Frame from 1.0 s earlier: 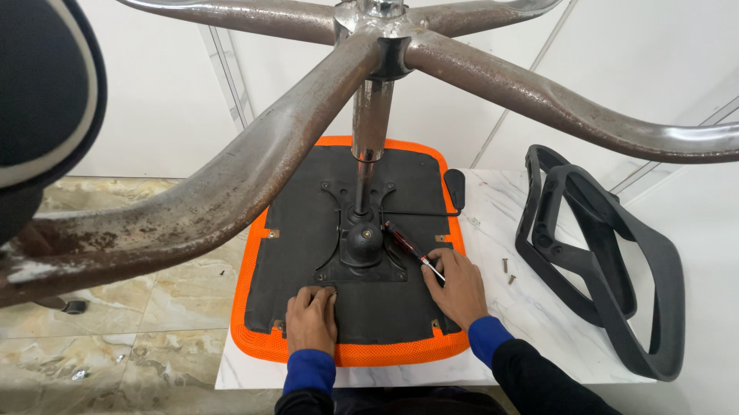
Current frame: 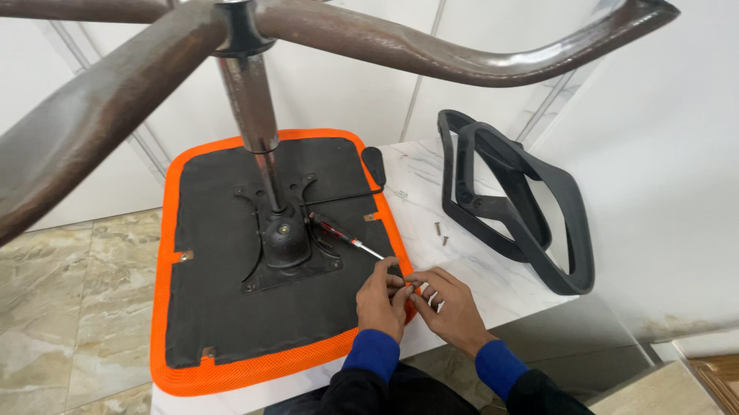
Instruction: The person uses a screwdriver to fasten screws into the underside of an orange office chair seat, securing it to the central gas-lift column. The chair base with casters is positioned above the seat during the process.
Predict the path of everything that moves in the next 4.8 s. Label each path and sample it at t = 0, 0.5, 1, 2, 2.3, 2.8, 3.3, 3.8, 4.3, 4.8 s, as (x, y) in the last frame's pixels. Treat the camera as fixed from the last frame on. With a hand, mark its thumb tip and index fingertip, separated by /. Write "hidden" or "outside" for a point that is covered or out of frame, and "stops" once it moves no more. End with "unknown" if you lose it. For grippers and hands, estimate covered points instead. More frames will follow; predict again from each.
orange office chair with metal base: (281, 228) (281, 228) (281, 228) (285, 223) (276, 221) (284, 221) (294, 219) (293, 223) (265, 231) (265, 231)
red-handled screwdriver: (344, 236) (344, 236) (344, 236) (356, 223) (350, 228) (361, 213) (367, 214) (373, 227) (327, 236) (258, 239)
small metal screw: (413, 287) (470, 253) (465, 258) (457, 268) stops
left hand: (406, 287)/(397, 260) (438, 279)/(425, 253) (381, 279)/(366, 256) (231, 300)/(144, 317) (221, 306)/(148, 349) (250, 313)/(186, 355) (303, 339)/(270, 374) (285, 321)/(275, 356) (275, 290)/(275, 266) (237, 281)/(239, 276)
right hand: (411, 298)/(407, 281) (473, 261)/(477, 254) (462, 242)/(467, 240) (365, 247)/(376, 251) (361, 251)/(369, 258) (374, 231)/(383, 235) (366, 230)/(373, 246) (355, 242)/(343, 243) (269, 276)/(267, 278) (207, 271)/(217, 243)

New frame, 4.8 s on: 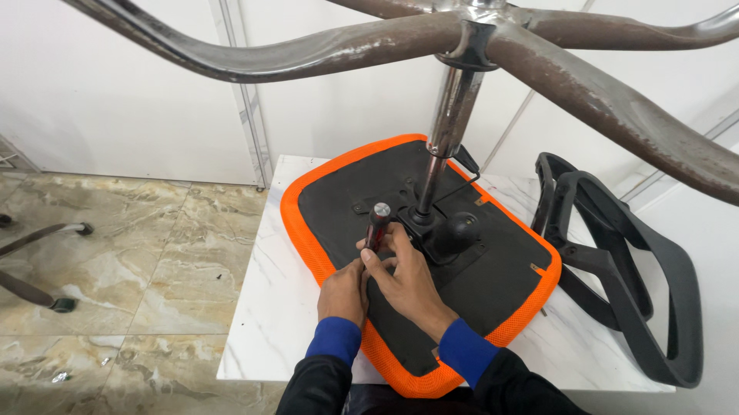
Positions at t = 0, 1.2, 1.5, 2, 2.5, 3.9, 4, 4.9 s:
red-handled screwdriver: (374, 236) (384, 238) (384, 237) (379, 238) (371, 241) (368, 236) (367, 236) (358, 238)
left hand: (367, 269)/(364, 265) (370, 295)/(347, 262) (371, 294)/(351, 261) (372, 294)/(356, 260) (359, 350)/(314, 284) (370, 309)/(310, 266) (384, 313)/(327, 254) (384, 299)/(354, 260)
right hand: (366, 252)/(372, 230) (377, 238)/(402, 193) (377, 238)/(401, 193) (379, 231)/(392, 198) (388, 205)/(370, 212) (398, 196)/(368, 209) (398, 196)/(362, 214) (383, 201)/(352, 218)

